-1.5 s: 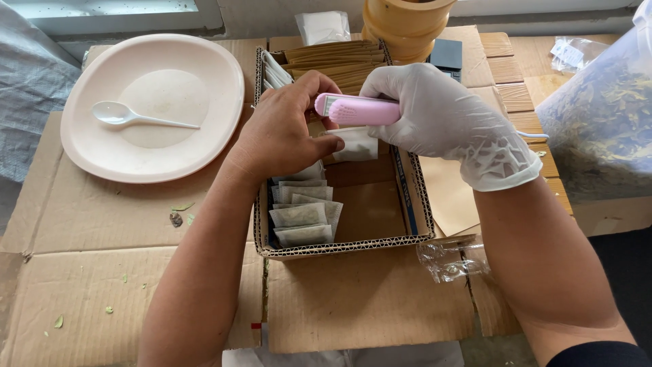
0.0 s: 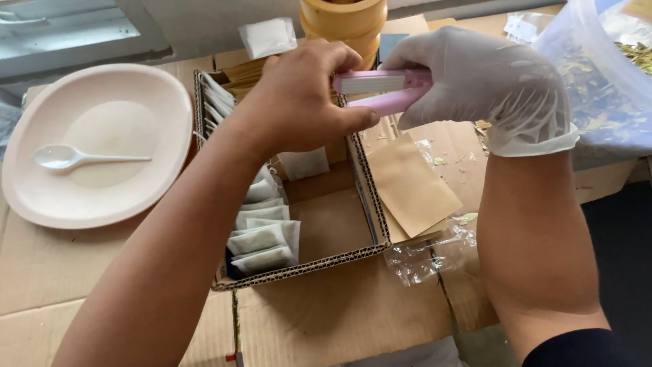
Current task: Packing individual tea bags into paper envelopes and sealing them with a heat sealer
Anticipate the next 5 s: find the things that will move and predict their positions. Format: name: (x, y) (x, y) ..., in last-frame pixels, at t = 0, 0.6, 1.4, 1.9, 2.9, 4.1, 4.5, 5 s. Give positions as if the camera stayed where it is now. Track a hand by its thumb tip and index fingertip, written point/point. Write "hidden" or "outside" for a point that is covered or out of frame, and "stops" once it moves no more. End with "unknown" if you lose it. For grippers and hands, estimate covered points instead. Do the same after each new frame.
pink heat sealer: (385, 90) (413, 100) (425, 133) (425, 133) (425, 133) hidden hidden hidden
brown paper envelope: (411, 186) (411, 186) (411, 186) (404, 183) (337, 78) (291, 141) (293, 160) (301, 171)
left hand: (373, 118)/(361, 78) (402, 131)/(379, 89) (385, 152)/(390, 115) (386, 124)/(379, 129) (294, 106)/(277, 114) (320, 179)/(278, 84) (303, 164)/(262, 98) (292, 143)/(290, 137)
right hand: (410, 121)/(391, 91) (420, 124)/(400, 91) (403, 126)/(408, 127) (400, 144)/(398, 137) (392, 68)/(387, 70) (313, 118)/(350, 126) (308, 142)/(347, 141) (305, 148)/(347, 146)

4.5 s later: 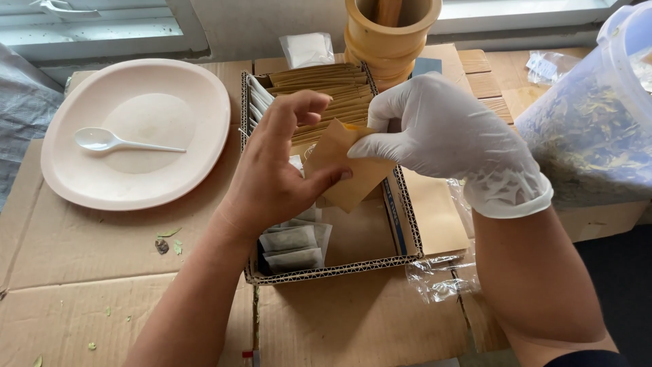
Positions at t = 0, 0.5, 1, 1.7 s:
brown paper envelope: (347, 165) (352, 177) (352, 182) (354, 184)
left hand: (350, 170)/(322, 105) (342, 150)/(343, 144) (340, 151)/(339, 144) (338, 151)/(338, 152)

